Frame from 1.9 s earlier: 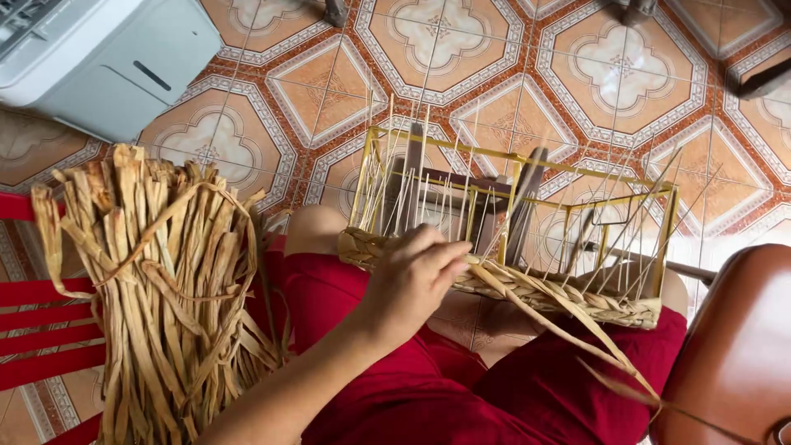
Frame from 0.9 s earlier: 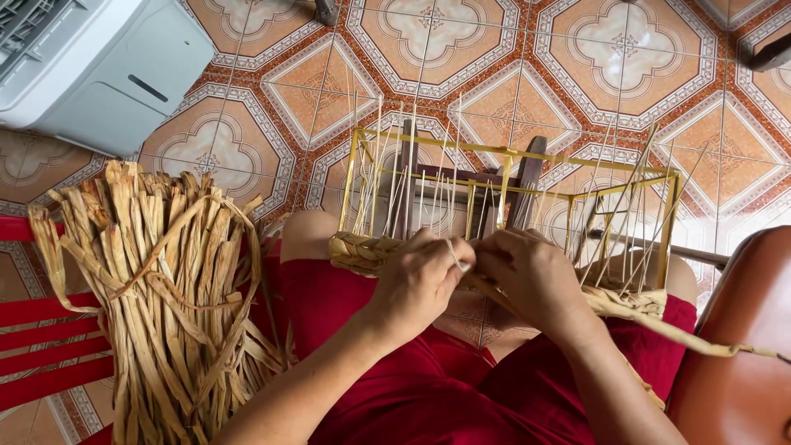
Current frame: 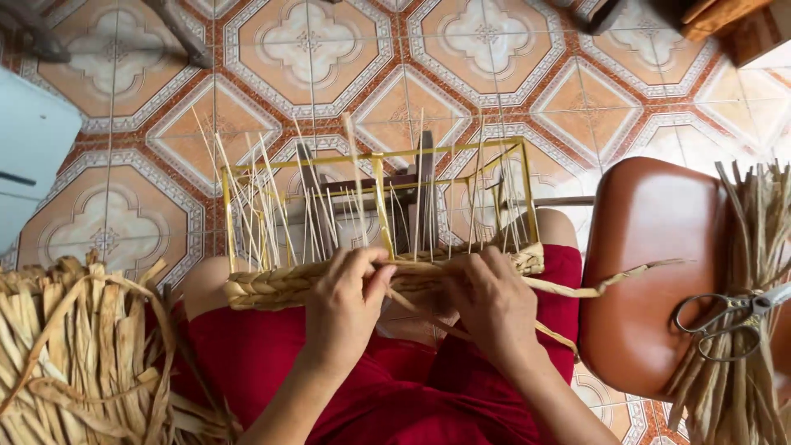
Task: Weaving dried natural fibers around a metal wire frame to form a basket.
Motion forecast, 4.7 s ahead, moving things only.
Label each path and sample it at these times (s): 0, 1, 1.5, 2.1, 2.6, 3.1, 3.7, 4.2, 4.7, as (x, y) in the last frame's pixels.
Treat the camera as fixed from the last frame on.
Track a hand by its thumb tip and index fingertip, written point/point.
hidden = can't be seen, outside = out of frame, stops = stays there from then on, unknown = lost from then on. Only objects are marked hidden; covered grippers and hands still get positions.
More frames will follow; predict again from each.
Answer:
metal scissors: (745, 311) (745, 311) (612, 319) (509, 325) (595, 305) (682, 288) (584, 308) stops
dried fiber strand with dark tip: (556, 288) (488, 344) (477, 348) (467, 360) (470, 377) (491, 375) (506, 309) (542, 274) (547, 271)
left hand: (393, 264)/(381, 257) (395, 266)/(408, 255) (385, 270)/(387, 274) (417, 279)/(422, 280) (423, 278)/(426, 285) (411, 279)/(405, 269) (376, 253)/(371, 250) (361, 282)/(349, 281) (371, 258)/(361, 257)

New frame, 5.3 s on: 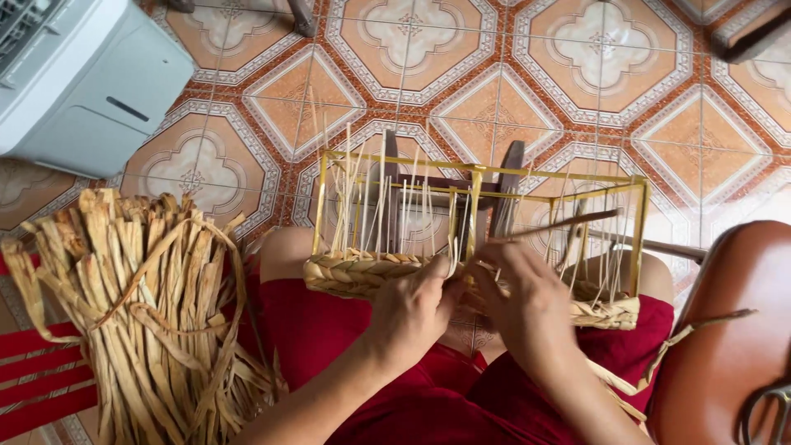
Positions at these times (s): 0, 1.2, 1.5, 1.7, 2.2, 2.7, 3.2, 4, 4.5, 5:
dried fiber strand with dark tip: (624, 383) (655, 382) (667, 376) (590, 301) (609, 266) (630, 215) (698, 332) (687, 359) (708, 363) (708, 361)
left hand: (457, 280)/(446, 272) (466, 271)/(482, 260) (465, 283)/(487, 276) (478, 300)/(499, 285) (481, 279)/(487, 270) (490, 256)/(496, 250) (493, 259)/(500, 266) (498, 263)/(500, 260) (512, 266)/(520, 247) (527, 265)/(529, 263)
right hand: (471, 269)/(477, 252) (534, 341)/(554, 311) (536, 333)/(547, 311) (567, 322)/(559, 296) (520, 294)/(509, 277) (607, 301)/(585, 300) (550, 307)/(555, 285) (536, 297)/(528, 278) (576, 300)/(583, 287) (575, 338)/(568, 317)

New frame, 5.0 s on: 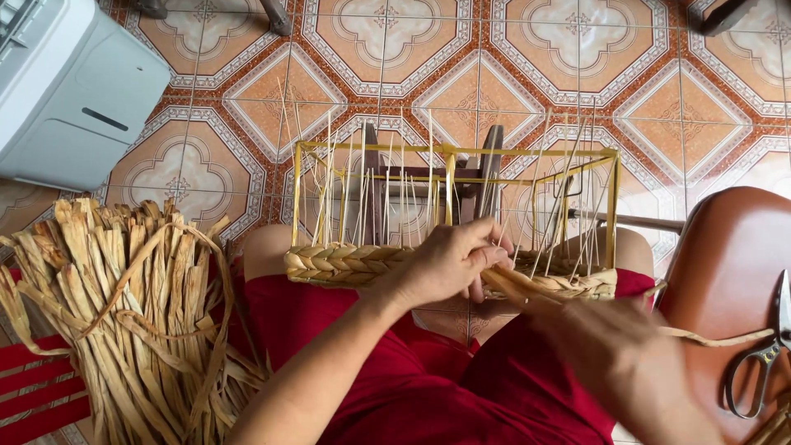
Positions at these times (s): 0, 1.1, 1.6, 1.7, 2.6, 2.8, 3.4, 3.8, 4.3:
dried fiber strand with dark tip: (680, 334) (722, 357) (704, 360) (716, 361) (596, 214) (657, 250) (676, 312) (592, 282) (601, 290)
left hand: (503, 254)/(506, 252) (504, 267)/(518, 251) (504, 243)/(509, 253) (492, 244)/(492, 236) (520, 284)/(519, 263) (513, 270)/(516, 260) (537, 270)/(527, 268) (525, 265)/(516, 266) (393, 262)/(396, 250)
right hand: (555, 323)/(547, 302) (576, 297)/(583, 258) (577, 302)/(581, 289) (588, 303)/(595, 285) (531, 267)/(533, 260) (626, 276)/(608, 276) (546, 293)/(559, 259) (559, 288)/(561, 276) (465, 348)/(463, 321)

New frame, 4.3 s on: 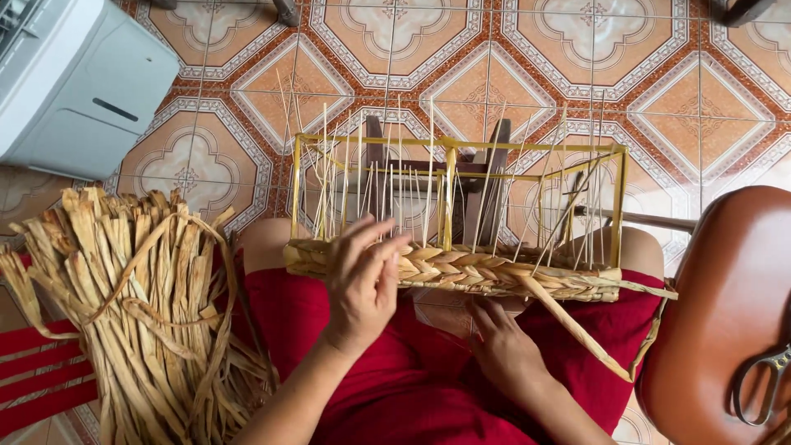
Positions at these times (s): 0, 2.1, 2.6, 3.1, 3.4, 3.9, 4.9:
yellow wire basket frame with woven edge: (454, 222) (454, 222) (447, 222) (440, 221) stops
long dried fiber strand: (138, 253) (138, 253) (173, 233) (199, 188) (341, 274) (599, 315) (710, 288)
left hand: (399, 251)/(402, 239) (7, 205)/(9, 205) (188, 238)/(170, 234) (164, 285)/(166, 280) (258, 347)/(266, 340) (128, 272)/(67, 249) (511, 266)/(506, 258)

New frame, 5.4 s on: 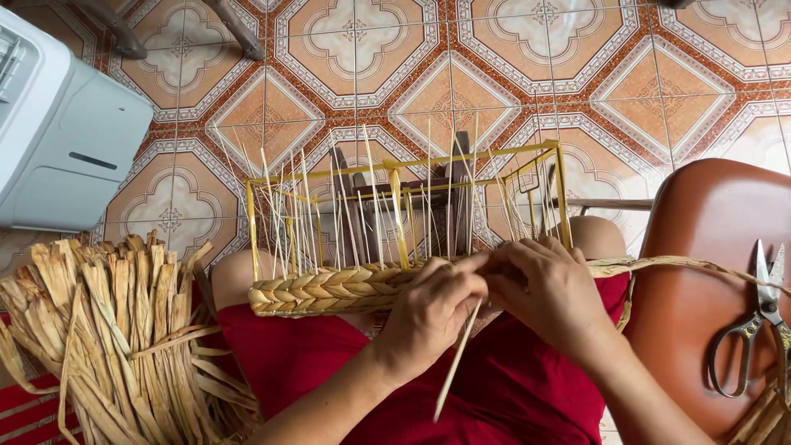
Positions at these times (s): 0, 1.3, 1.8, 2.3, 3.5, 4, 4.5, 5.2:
yellow wire basket frame with woven edge: (405, 235) (398, 236) (411, 259) (405, 254) (403, 238) (403, 234) (409, 233) (398, 231)
long dried fiber strand: (674, 261) (723, 314) hidden hidden (707, 230) (731, 289) (737, 286) (718, 300)
left hand: (482, 296)/(477, 290) (494, 257)/(493, 258) (493, 273)/(482, 249) (514, 280)/(517, 268) (512, 253)/(514, 247) (508, 253)/(516, 241) (523, 257)/(524, 254) (520, 250)/(515, 244)
right hand: (492, 283)/(499, 260) (551, 263)/(550, 228) (578, 267)/(580, 252) (552, 268)/(549, 254) (613, 261)/(592, 262) (569, 279)/(563, 258) (575, 303)/(565, 281) (563, 244)/(553, 235)

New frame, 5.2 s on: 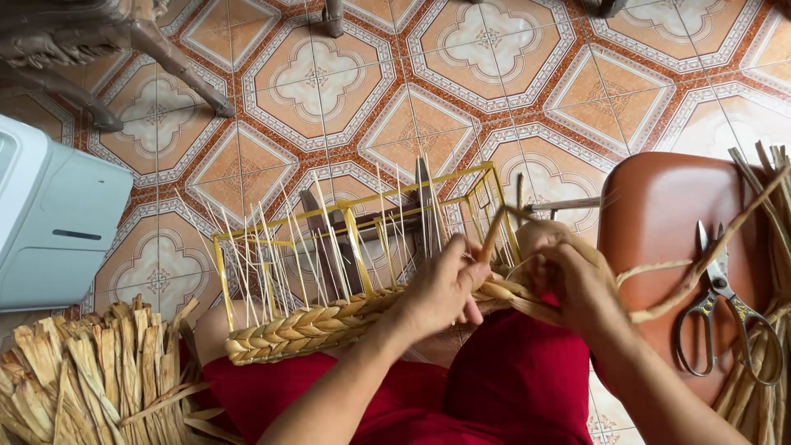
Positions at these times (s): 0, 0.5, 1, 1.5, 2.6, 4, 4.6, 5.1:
long dried fiber strand: (680, 294) (704, 321) (704, 328) (613, 200) (478, 203) (589, 231) (667, 225) (687, 231)
left hand: (488, 267)/(483, 262) (492, 265)/(494, 246) (508, 261)/(500, 251) (520, 265)/(510, 272) (503, 254)/(504, 261) (493, 254)/(505, 247) (508, 247)/(514, 238) (527, 249)/(518, 241)
right hand: (532, 255)/(522, 247) (550, 278)/(549, 266) (557, 321)/(549, 275) (535, 247)/(538, 238) (521, 241)/(512, 236) (656, 255)/(654, 264) (591, 278)/(586, 258) (540, 255)/(537, 233)

